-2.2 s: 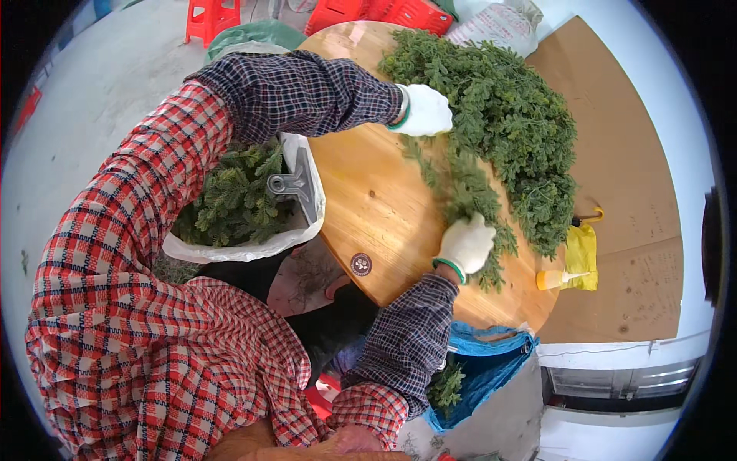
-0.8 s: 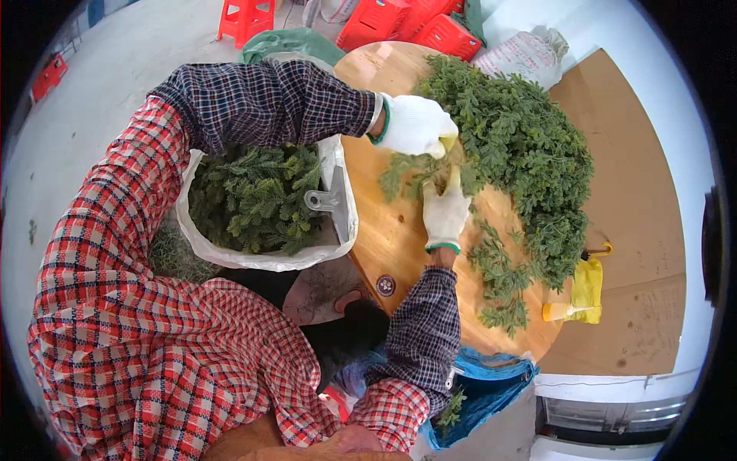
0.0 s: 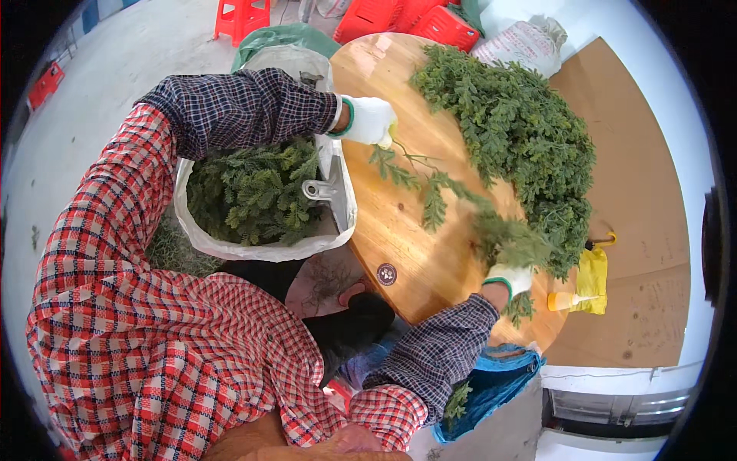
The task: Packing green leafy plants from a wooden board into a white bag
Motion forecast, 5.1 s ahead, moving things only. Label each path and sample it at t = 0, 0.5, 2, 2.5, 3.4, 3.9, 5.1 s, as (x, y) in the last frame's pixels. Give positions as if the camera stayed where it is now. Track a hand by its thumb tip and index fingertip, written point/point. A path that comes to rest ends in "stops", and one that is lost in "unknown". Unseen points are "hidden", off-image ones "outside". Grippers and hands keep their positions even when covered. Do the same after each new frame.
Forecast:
forked green leafy branch: (424, 182) (412, 183) (401, 178) (396, 179) (394, 168) (390, 180) (401, 149)
left hand: (385, 147)/(382, 135) (404, 174)/(380, 164) (404, 156)/(397, 155) (408, 152)/(406, 159) (393, 148)/(393, 153) (398, 170)/(396, 174) (433, 104)/(410, 122)
right hand: (513, 258)/(518, 255) (540, 256)/(551, 258) (490, 221)/(496, 210) (429, 196)/(434, 192) (498, 224)/(506, 222) (411, 177)/(421, 153) (262, 218)/(254, 222)

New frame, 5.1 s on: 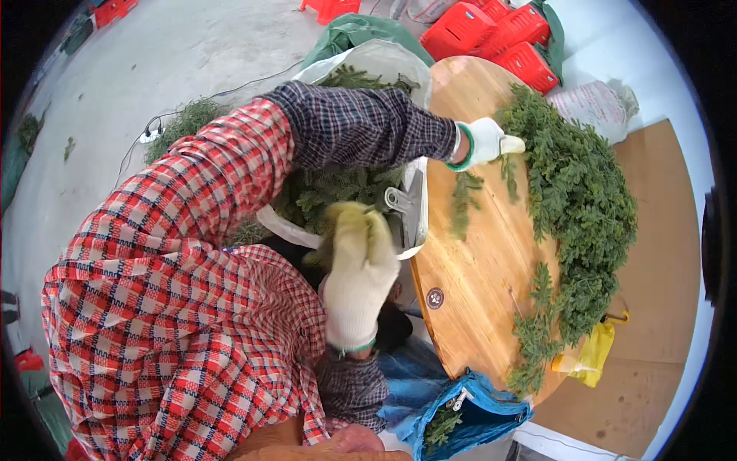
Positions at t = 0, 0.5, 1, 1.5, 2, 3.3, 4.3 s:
forked green leafy branch: (478, 184) (459, 147) (463, 149) (455, 160) (417, 237) hidden (288, 218)
left hand: (521, 152)/(493, 161) (493, 115)/(480, 137) (492, 119)/(485, 137) (482, 133)/(468, 145) (457, 256)/(403, 237) (300, 272)/(303, 277) (291, 237)/(284, 203)
right hand: (345, 217)/(334, 217) (311, 182)/(333, 154) (428, 176)/(460, 168) (457, 185)/(484, 166) (398, 273)/(415, 256) (484, 440)/(484, 430) (380, 131)/(410, 94)

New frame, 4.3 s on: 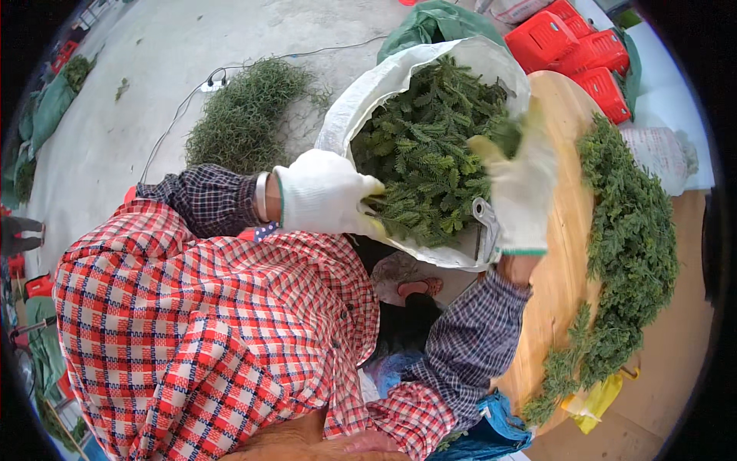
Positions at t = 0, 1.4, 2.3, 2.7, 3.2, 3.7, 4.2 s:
forked green leafy branch: (372, 207) (314, 118) hidden hidden hidden hidden hidden
left hand: (373, 230)/(369, 190) (341, 62)/(361, 108) (282, 153)/(284, 154) (264, 149)/(263, 145) (259, 140)/(256, 139) (199, 125)/(205, 128) (215, 98)/(209, 106)
right hand: (489, 143)/(526, 114) outside (454, 261)/(473, 242) (450, 253)/(464, 234) (433, 253)/(440, 245) (559, 351)/(564, 348) (540, 346)/(540, 343)

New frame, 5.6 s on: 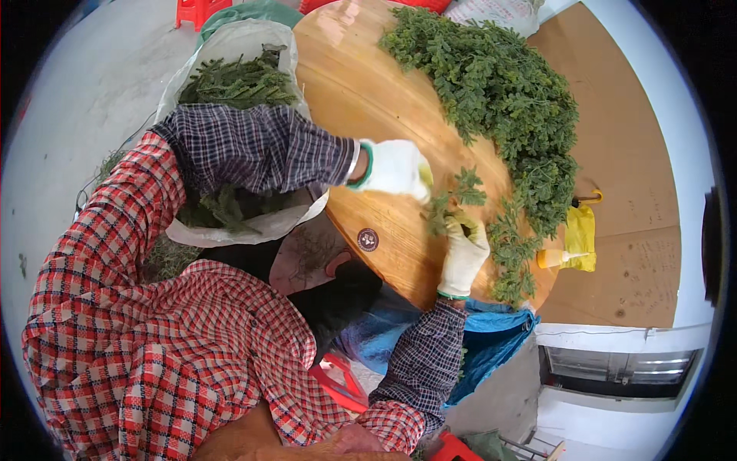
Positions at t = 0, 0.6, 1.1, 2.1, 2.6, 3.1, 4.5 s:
small green leafy sprig: (453, 198) (440, 212) (423, 203) (407, 213) (429, 191) (411, 234) (112, 189)
left hand: (423, 203)/(420, 195) (449, 183)/(449, 184) (429, 175)/(429, 173) (437, 180)/(430, 183) (443, 153)/(439, 166) (419, 222)/(396, 231) (114, 188)/(115, 184)
right hand: (446, 223)/(452, 215) (424, 257)/(429, 252) (444, 249)/(450, 245) (386, 217)/(374, 207) (486, 357)/(493, 357) (392, 233)/(426, 213) (485, 194)/(499, 185)

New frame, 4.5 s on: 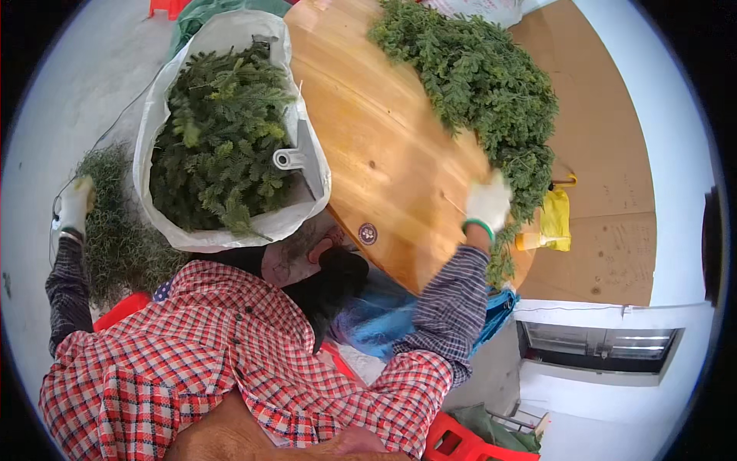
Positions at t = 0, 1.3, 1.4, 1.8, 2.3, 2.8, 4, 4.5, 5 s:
long green leafy branch: (501, 256) (451, 210) (453, 214) (438, 179) (424, 151) (380, 153) (359, 169) (359, 152) (349, 144)
short bushy green sprig: hidden hidden hidden hidden hidden hidden hidden (456, 199) (484, 237)
left hand: (86, 187)/(87, 182) (451, 193)/(454, 181) (447, 188)/(447, 183) (450, 114)/(441, 110) (405, 104)/(411, 102) (352, 146)/(362, 143) (365, 159)/(360, 162) (347, 147)/(345, 149) (343, 134)/(338, 136)
right hand: (469, 181)/(482, 173) (438, 216)/(446, 210) (427, 219)/(438, 214) (465, 255)/(467, 258) (418, 203)/(437, 179) (458, 200)/(473, 182) (382, 173)/(388, 163) (474, 196)/(477, 186) (518, 242)/(513, 241)

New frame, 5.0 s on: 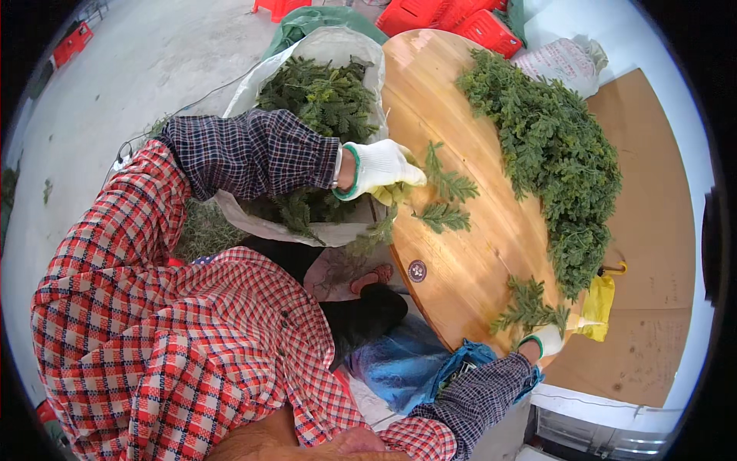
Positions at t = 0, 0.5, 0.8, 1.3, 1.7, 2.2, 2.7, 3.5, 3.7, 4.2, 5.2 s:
long green leafy branch: (435, 198) (431, 195) (429, 196) (443, 215) (449, 215) (450, 227) (437, 251) (442, 227) (432, 230) (430, 233) (181, 178)
left hand: (425, 179)/(419, 179) (417, 170)/(416, 177) (423, 172)/(423, 181) (422, 197)/(433, 189) (411, 213)/(425, 208) (423, 225)/(436, 216) (386, 252)/(390, 236) (467, 185)/(461, 191) (465, 184)/(454, 195) (430, 228)/(420, 222) (196, 167)/(191, 168)
right hand: (555, 317)/(551, 314) (565, 336)/(565, 339) (516, 275)/(511, 270) (397, 243)/(404, 238) (436, 241)/(463, 211) (442, 242)/(452, 228) (406, 287)/(417, 294) (471, 404)/(473, 408) (471, 393)/(488, 400) (405, 245)/(423, 234) (369, 62)/(382, 44)

